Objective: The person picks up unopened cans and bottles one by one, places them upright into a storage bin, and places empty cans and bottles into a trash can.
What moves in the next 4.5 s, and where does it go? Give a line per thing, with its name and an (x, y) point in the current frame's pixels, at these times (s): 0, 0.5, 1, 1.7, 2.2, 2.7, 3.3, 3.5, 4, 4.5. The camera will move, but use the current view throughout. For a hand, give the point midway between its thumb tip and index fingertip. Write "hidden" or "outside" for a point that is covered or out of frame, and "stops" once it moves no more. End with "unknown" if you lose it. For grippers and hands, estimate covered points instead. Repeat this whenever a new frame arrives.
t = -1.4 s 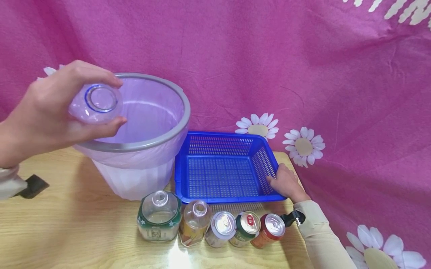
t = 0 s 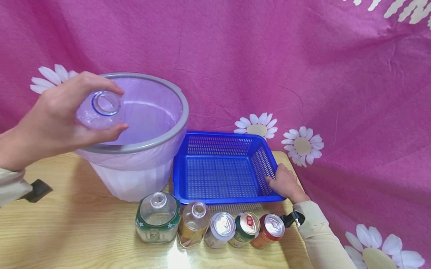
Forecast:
clear plastic bottle with blue neck ring: (100, 111) (104, 112) (108, 113) (114, 113) (120, 113) (123, 115) (125, 117) (125, 118) (127, 121) (139, 128)
left hand: (126, 112) (129, 113) (133, 115) (138, 115) (142, 117) (144, 120) (146, 125) (146, 127) (147, 125) (147, 122)

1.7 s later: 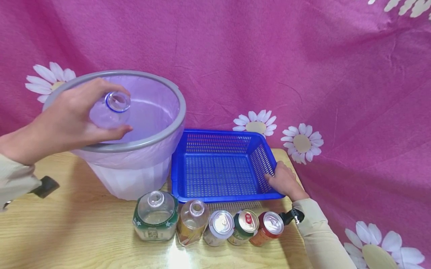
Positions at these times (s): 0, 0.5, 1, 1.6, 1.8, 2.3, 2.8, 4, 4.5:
clear plastic bottle with blue neck ring: (110, 111) (115, 111) (119, 113) (122, 115) (122, 117) (123, 119) (136, 126) hidden hidden
left hand: (134, 113) (138, 115) (141, 118) (143, 124) (143, 125) (144, 123) (144, 120) (126, 119) (117, 139)

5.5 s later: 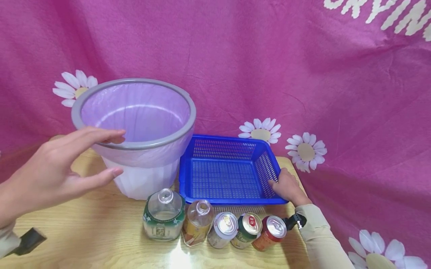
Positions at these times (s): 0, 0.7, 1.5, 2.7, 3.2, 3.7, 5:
left hand: (127, 153) (132, 170) (145, 186) (163, 196) (168, 201) (173, 203) (178, 204)

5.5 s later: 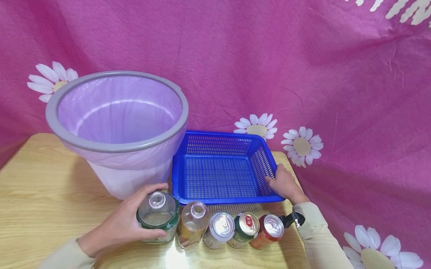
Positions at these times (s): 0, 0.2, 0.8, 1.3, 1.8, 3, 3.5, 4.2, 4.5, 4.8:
wide clear bottle with green label: (158, 217) (158, 218) (158, 219) (158, 219) (159, 220) (152, 213) (149, 212) (146, 210) (145, 207) (141, 204)
left hand: (172, 206) (173, 208) (173, 210) (173, 211) (173, 211) (169, 207) (167, 207) (165, 207) (164, 205) (161, 204)

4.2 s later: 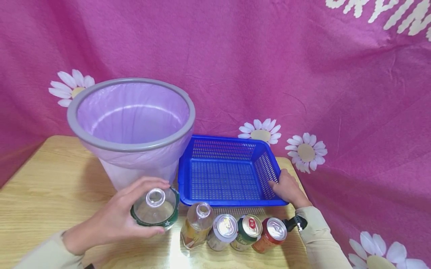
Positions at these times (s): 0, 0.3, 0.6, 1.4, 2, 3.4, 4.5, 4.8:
wide clear bottle with green label: (155, 208) (153, 205) (150, 201) (148, 195) stops
left hand: (172, 206) (172, 204) (169, 202) (168, 197) (172, 194) (172, 198) (169, 200) (167, 200)

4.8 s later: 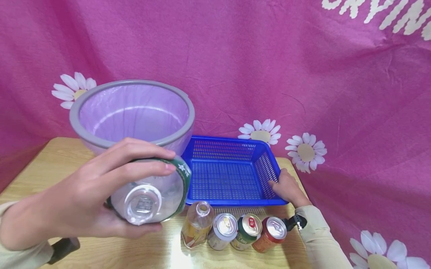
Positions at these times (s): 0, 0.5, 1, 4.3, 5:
wide clear bottle with green label: (149, 190) (146, 189) (144, 185) (129, 118) (132, 113)
left hand: (168, 198) (165, 198) (158, 193) (138, 125) (149, 117)

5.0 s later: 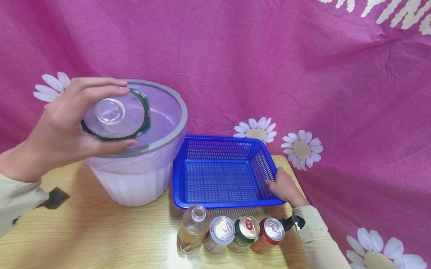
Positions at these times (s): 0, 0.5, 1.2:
wide clear bottle with green label: (116, 115) (120, 112) (126, 110)
left hand: (136, 119) (139, 117) (144, 114)

